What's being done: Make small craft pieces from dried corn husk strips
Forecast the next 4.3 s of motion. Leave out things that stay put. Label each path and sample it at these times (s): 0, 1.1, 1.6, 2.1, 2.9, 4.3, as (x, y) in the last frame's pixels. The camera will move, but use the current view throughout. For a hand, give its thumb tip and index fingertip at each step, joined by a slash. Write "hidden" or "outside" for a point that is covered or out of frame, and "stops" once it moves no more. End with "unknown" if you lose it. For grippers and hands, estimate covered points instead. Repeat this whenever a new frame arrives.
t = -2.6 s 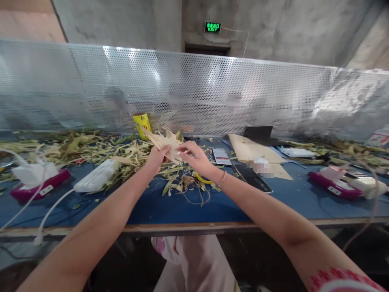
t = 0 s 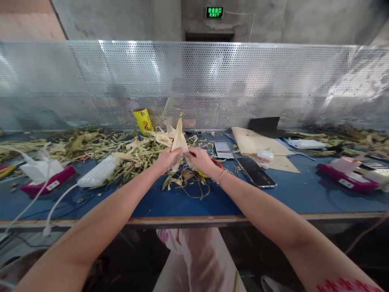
pale dried corn husk: (179, 144) (181, 142) (186, 142) (186, 141) (189, 143) (185, 141)

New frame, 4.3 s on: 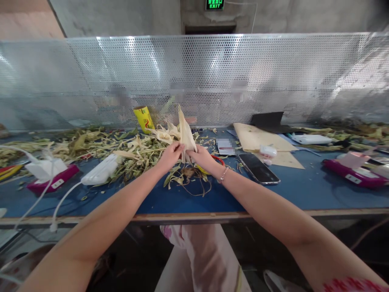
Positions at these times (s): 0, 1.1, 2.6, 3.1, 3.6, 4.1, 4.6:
pale dried corn husk: (186, 138) (187, 135) (190, 145) (184, 143) (187, 142) (188, 143) (188, 145)
left hand: (185, 146)/(184, 150) (187, 145)/(182, 151) (189, 148)/(184, 157) (185, 147)/(184, 152) (188, 149)/(186, 152) (187, 148)/(186, 155) (185, 151)/(183, 159)

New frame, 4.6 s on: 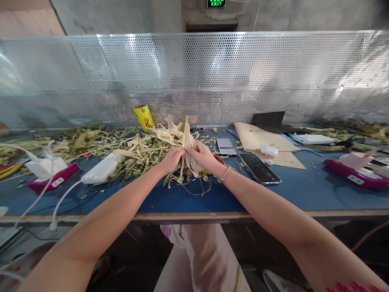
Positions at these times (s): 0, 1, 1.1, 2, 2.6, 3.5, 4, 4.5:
left hand: (185, 150)/(183, 159) (182, 146)/(182, 153) (183, 145)/(182, 153) stops

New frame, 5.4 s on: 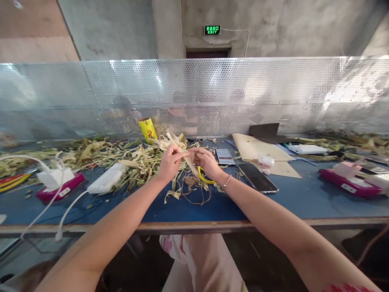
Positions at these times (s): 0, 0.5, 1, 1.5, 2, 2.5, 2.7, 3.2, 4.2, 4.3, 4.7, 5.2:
pale dried corn husk: (184, 155) (185, 154) (183, 157) (184, 155) (184, 153) (184, 151) (184, 150) (184, 152) (172, 148) (170, 146) (174, 146) (189, 154)
left hand: (183, 155)/(190, 156) (184, 155)/(181, 150) (189, 159)/(181, 156) (188, 155)/(182, 156) (185, 157)/(183, 155) (189, 157)/(184, 157) (188, 157)/(185, 157) (189, 157)/(185, 159) (175, 148)/(176, 152) (174, 147)/(174, 152) (176, 148)/(178, 152) (189, 157)/(189, 162)
right hand: (195, 155)/(189, 151) (192, 159)/(193, 144) (188, 163)/(191, 147) (189, 159)/(187, 149) (190, 160)/(181, 153) (189, 158)/(188, 153) (187, 159)/(189, 158) (189, 159)/(188, 164) (196, 162)/(190, 163) (196, 168)/(191, 168) (195, 164)/(192, 167) (195, 158)/(193, 160)

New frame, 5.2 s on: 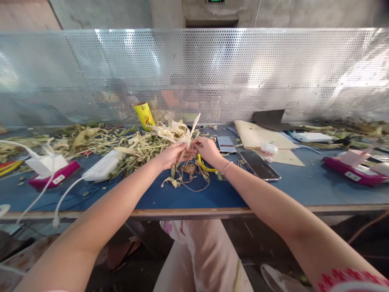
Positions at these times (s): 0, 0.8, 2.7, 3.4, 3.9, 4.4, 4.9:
pale dried corn husk: (188, 140) (172, 132) (189, 139) (185, 136) (185, 135) (189, 139) (190, 139)
scissors with yellow and red handles: (205, 161) (205, 158) (215, 158) stops
left hand: (188, 144)/(188, 149) (175, 135)/(173, 138) unknown
right hand: (194, 145)/(192, 147) (195, 141)/(196, 145) (190, 147)/(193, 153) (188, 146)/(186, 154) (189, 145)/(182, 143) (190, 145)/(187, 150) (189, 146)/(186, 149)

